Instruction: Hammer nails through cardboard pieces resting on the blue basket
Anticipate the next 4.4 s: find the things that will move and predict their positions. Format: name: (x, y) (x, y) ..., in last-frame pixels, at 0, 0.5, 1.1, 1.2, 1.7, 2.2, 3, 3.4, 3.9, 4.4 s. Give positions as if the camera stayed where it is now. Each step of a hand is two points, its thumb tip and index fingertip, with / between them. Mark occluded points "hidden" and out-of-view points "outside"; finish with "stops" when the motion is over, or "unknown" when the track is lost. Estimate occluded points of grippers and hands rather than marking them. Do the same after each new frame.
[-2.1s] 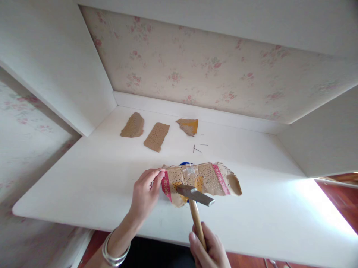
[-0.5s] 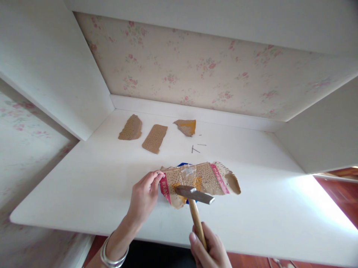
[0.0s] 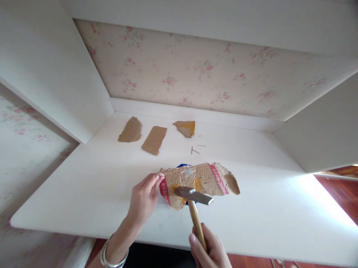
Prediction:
hammer with wooden handle: (194, 211) (194, 207) (195, 203) (191, 201) (181, 197) (185, 198) (183, 197) (181, 194) (185, 194) (186, 195)

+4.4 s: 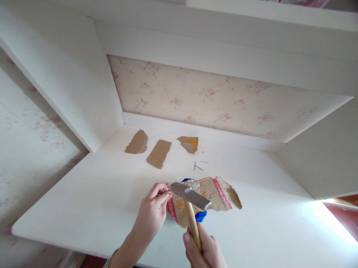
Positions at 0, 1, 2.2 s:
left hand: (167, 196)/(173, 200) (168, 195)/(173, 199) (174, 196)/(174, 189)

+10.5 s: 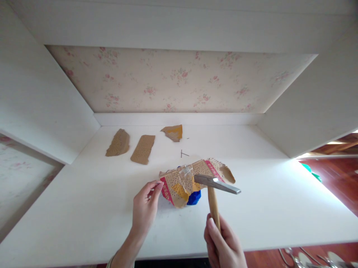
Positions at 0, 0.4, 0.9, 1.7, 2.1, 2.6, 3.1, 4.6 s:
hammer with wooden handle: (213, 201) (211, 201) (209, 199) (194, 198) (186, 201) (185, 203) (188, 203) (194, 203)
thin silver nail: (161, 182) (163, 181) (162, 181) (167, 184) (167, 186) (167, 187) stops
left hand: (161, 185)/(161, 184) (162, 185)/(164, 184) (163, 185)/(164, 184) (164, 190)/(170, 188) (164, 190)/(170, 188) (164, 190)/(170, 188) (164, 190)/(171, 189) (167, 192)/(173, 190)
right hand: (208, 217)/(207, 230) (207, 217)/(205, 232) (206, 216)/(203, 230) (191, 216)/(192, 232) (182, 219)/(185, 234) (182, 222)/(187, 236) (183, 222)/(188, 235) (189, 224)/(192, 237)

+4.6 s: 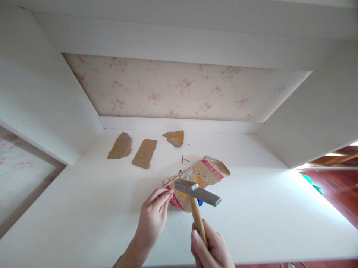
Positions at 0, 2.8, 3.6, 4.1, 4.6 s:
hammer with wooden handle: (196, 209) (209, 206) (219, 187) (230, 184) (227, 190)
large perforated cardboard with red stripes: (195, 179) (195, 179) (199, 182) (208, 176) (203, 179)
left hand: (169, 197)/(175, 195) (173, 198)/(177, 196) (174, 199)/(178, 197) (184, 189)/(187, 189) (180, 189)/(182, 189)
right hand: (191, 230)/(193, 245) (203, 217)/(205, 229) (206, 181)/(212, 187) (217, 176)/(224, 183) (212, 181)/(221, 187)

